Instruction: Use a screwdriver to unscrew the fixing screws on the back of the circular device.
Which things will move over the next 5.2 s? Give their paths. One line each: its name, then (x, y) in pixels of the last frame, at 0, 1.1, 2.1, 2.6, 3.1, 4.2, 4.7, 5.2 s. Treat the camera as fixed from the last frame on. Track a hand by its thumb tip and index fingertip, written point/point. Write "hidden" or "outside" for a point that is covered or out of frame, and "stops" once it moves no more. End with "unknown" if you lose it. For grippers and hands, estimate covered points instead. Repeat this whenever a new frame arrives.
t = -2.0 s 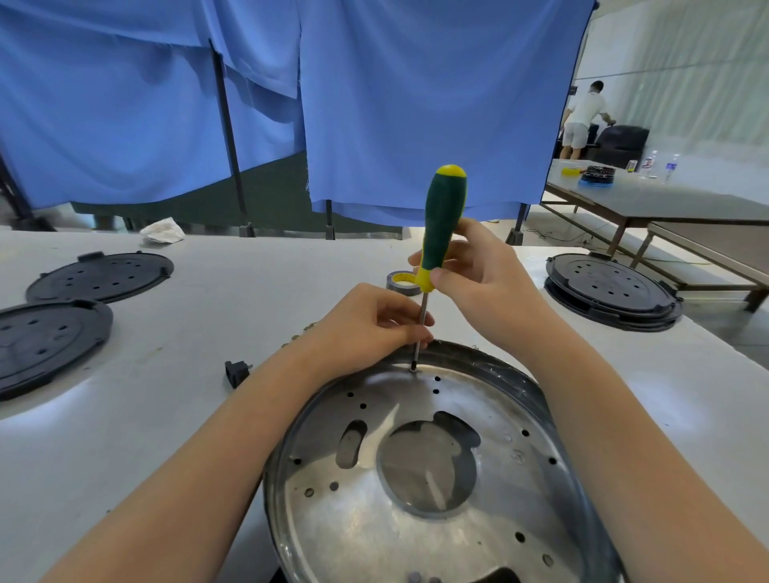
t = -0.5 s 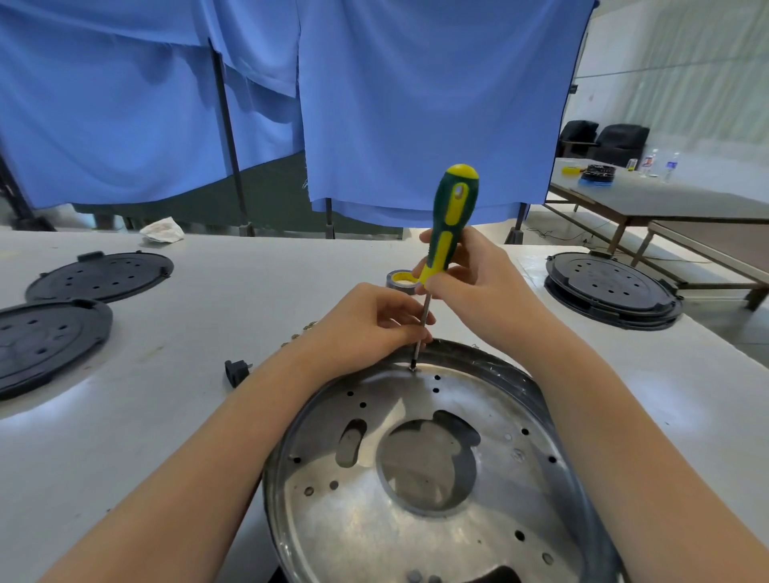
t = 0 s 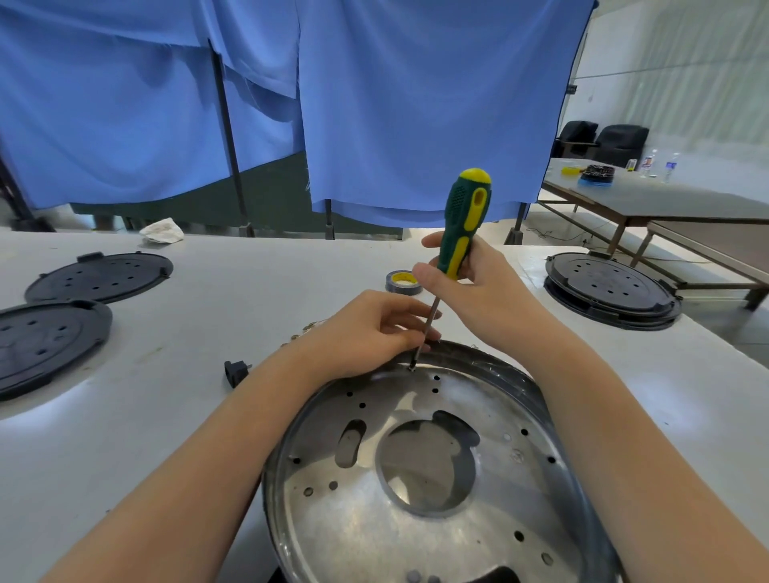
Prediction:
green and yellow screwdriver: (445, 272) (426, 266) (409, 244) (389, 236) (401, 247) (403, 243) (406, 242) (403, 228)
long metal screw: (411, 369) (411, 369) (411, 369) (411, 369) hidden (406, 349) (415, 339) (484, 376)
left hand: (424, 336)/(442, 315) (422, 324)/(433, 322) (408, 304)/(425, 291) (397, 282)/(408, 282) (405, 295)/(415, 287) (411, 294)/(420, 286) (410, 292)/(421, 282) (402, 283)/(414, 276)
right hand: (413, 259)/(421, 238) (415, 269)/(411, 246) (396, 289)/(408, 251) (417, 350)/(411, 347) (411, 358)/(398, 354) (417, 331)/(412, 329) (417, 310)/(412, 313) (435, 262)/(433, 266)

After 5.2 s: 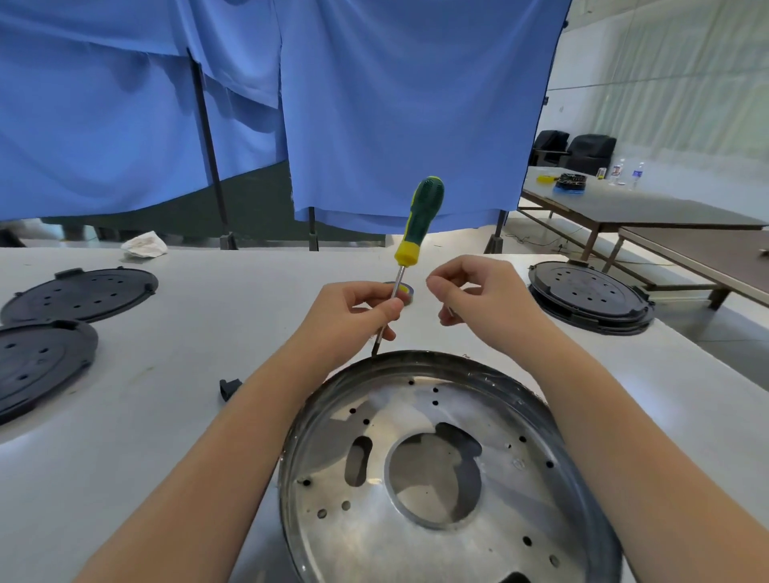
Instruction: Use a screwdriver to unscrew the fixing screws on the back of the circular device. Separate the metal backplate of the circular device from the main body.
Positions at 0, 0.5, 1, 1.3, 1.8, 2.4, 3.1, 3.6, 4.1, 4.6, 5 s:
green and yellow screwdriver: (407, 254) (422, 275) (443, 353) (461, 359) (555, 340) (572, 402) (602, 495) stops
round perforated metal backplate: (437, 482) (437, 482) (437, 482) (437, 482) (437, 482) (412, 471) (409, 471) (395, 428) (387, 353) (348, 354) (293, 358)
black plastic ring housing: hidden hidden (462, 556) (462, 556) (462, 556) (462, 556) (462, 556) (454, 549) (437, 521) (439, 512) (451, 493)
long metal screw: (479, 387) (538, 417) (592, 444) hidden hidden hidden hidden hidden hidden hidden hidden
left hand: (398, 299)/(411, 293) (387, 303)/(401, 321) (385, 349)/(404, 375) (401, 350)/(412, 379) (484, 448)/(461, 332) (411, 465)/(395, 381) outside/(499, 550) (466, 524)/(474, 509) (369, 399)/(396, 397) (335, 402)/(350, 398) (307, 408)/(324, 392)
right hand: (430, 278)/(429, 283) (545, 362)/(556, 361) (561, 408)/(566, 375) (476, 387)/(465, 310) (531, 346)/(539, 347) (564, 400)/(576, 406) (501, 385)/(506, 375) (515, 362)/(504, 388) (498, 427)/(498, 389) (502, 409)/(495, 380) (512, 400)/(505, 372)

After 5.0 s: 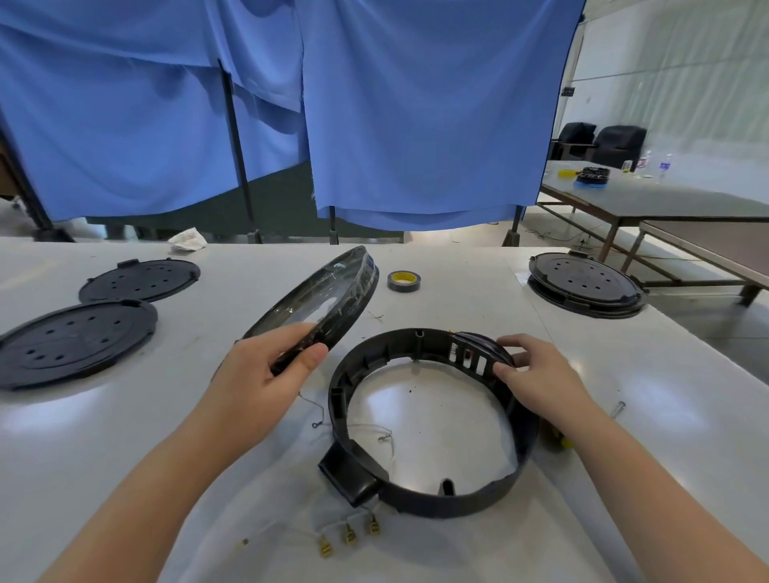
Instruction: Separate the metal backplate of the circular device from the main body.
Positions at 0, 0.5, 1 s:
round perforated metal backplate: (312, 313) (273, 341) (266, 347)
left hand: (322, 348)/(335, 341) (313, 387)/(325, 366) (314, 391)/(316, 392)

